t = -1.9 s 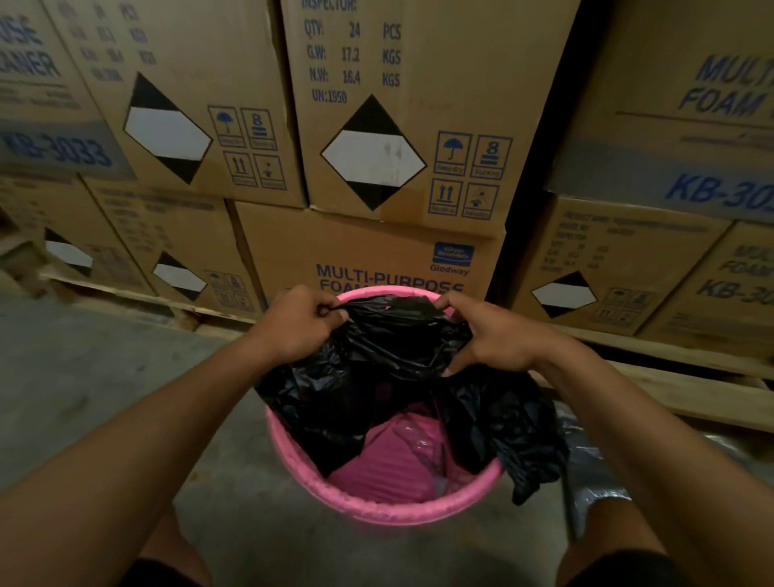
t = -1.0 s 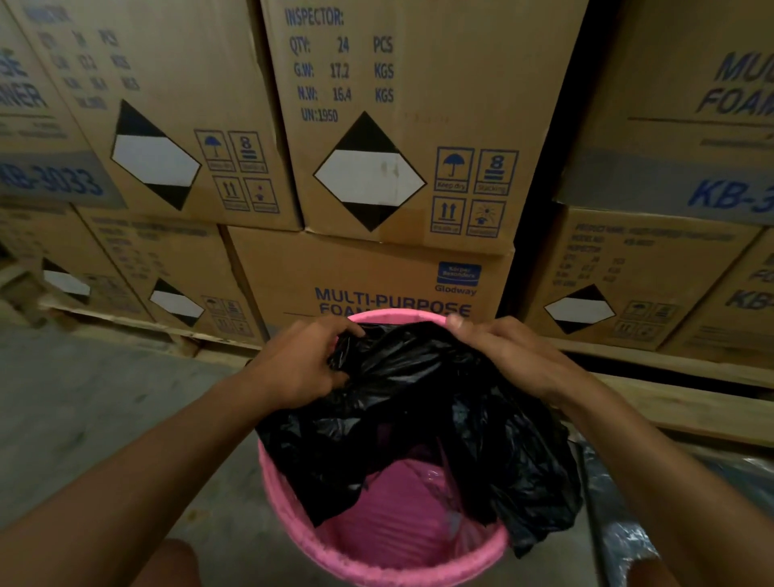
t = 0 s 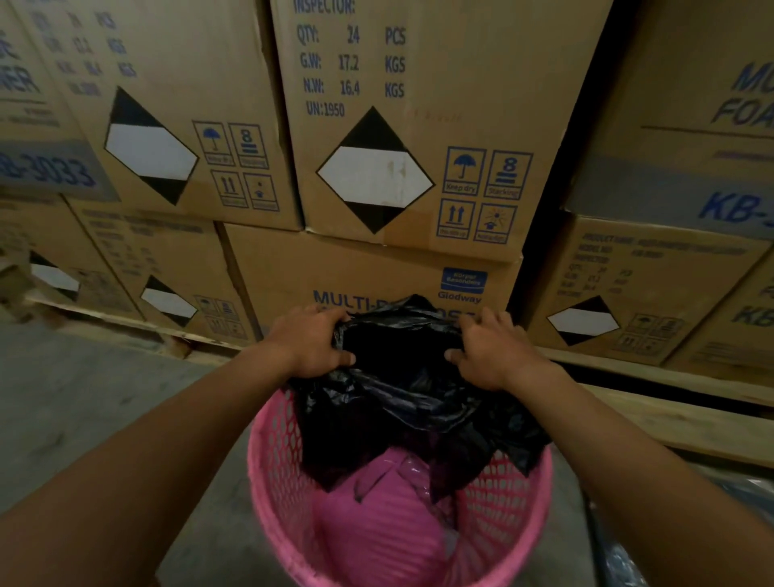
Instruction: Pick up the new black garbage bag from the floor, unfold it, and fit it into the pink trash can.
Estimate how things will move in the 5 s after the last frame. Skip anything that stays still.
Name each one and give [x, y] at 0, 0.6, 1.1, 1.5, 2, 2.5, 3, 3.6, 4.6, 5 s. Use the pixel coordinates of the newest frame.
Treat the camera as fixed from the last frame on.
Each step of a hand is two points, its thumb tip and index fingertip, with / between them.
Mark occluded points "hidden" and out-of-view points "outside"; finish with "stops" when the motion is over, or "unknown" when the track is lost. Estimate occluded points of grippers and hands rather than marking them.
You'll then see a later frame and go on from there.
black garbage bag: [405, 390] [398, 393] [394, 396] [392, 396] [393, 412] [386, 426] [387, 432] [391, 450] [403, 473] [407, 461]
left hand: [359, 359]/[346, 317] [351, 349]/[360, 316] [371, 342]/[384, 308] [352, 360]/[355, 309] [321, 426]/[307, 333] [316, 379]/[294, 329] [310, 452]/[274, 348] [327, 530]/[256, 405] outside/[277, 444] outside/[262, 444]
right hand: [446, 350]/[462, 327] [448, 354]/[435, 314] [423, 342]/[410, 301] [439, 356]/[424, 306] [470, 441]/[472, 341] [459, 397]/[480, 344] [485, 453]/[490, 341] [474, 481]/[501, 367] [534, 527]/[515, 388] [539, 538]/[518, 386]

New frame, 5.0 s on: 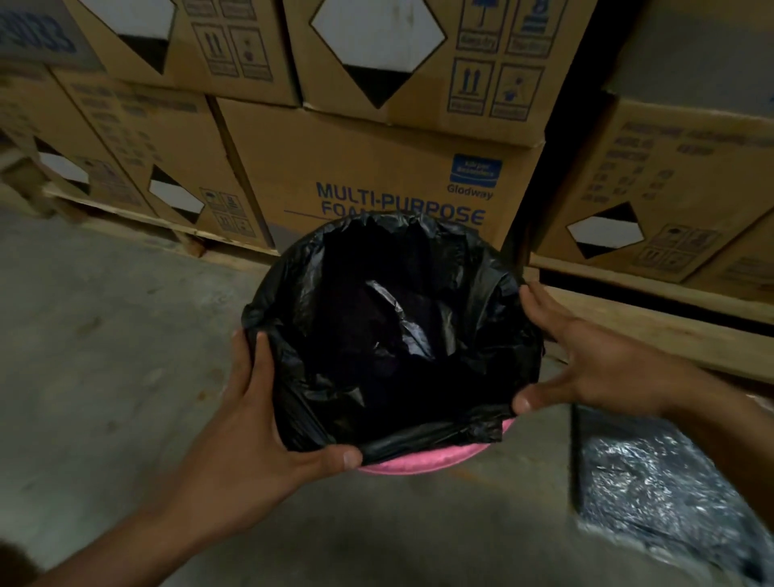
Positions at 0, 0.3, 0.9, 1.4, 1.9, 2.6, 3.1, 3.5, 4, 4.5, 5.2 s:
left hand: [361, 464]/[257, 312] [364, 456]/[280, 316] [366, 471]/[380, 449] [363, 498]/[375, 473] [355, 393]/[268, 313] [412, 470]/[281, 329] [355, 408]/[224, 327] [393, 426]/[353, 329] [409, 471]/[402, 443] [278, 315]/[253, 274] [286, 302]/[254, 274]
right hand: [513, 409]/[518, 280] [511, 397]/[476, 357] [479, 449]/[455, 427] [485, 474]/[483, 459] [493, 360]/[518, 297] [475, 421]/[514, 282] [486, 387]/[518, 272] [474, 357]/[480, 324] [468, 339]/[472, 313] [459, 257]/[449, 212] [464, 260]/[481, 203]

